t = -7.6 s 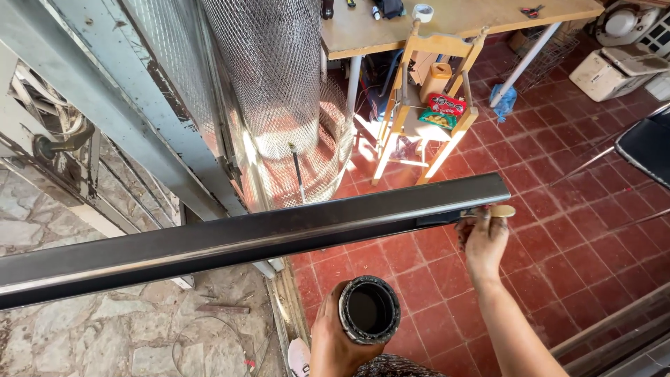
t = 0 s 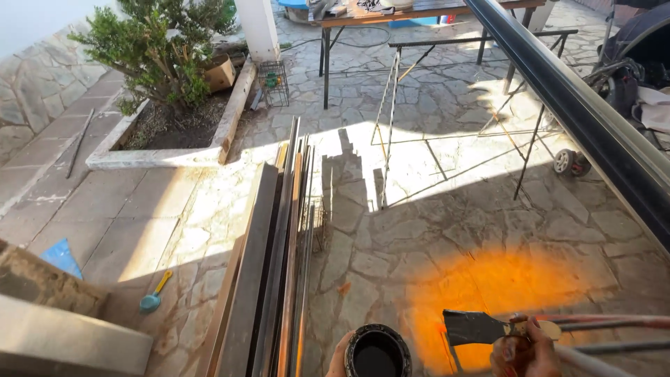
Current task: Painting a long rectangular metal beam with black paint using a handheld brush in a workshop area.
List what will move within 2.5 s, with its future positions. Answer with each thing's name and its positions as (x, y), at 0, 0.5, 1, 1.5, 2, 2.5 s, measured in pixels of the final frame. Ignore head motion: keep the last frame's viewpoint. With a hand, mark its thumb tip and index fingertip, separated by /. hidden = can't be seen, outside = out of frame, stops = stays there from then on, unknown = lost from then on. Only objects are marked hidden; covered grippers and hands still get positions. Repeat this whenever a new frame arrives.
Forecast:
small black paint can: hidden hidden (350, 116) (338, 62) (338, 32) outside
wooden-handled paintbrush: (502, 329) (451, 182) (404, 88) (381, 41) (374, 22) (392, 16)
right hand: (532, 317)/(512, 314) (469, 171)/(457, 171) (417, 79)/(408, 81) (389, 35)/(385, 36) (381, 18)/(377, 18) (399, 13)/(395, 12)

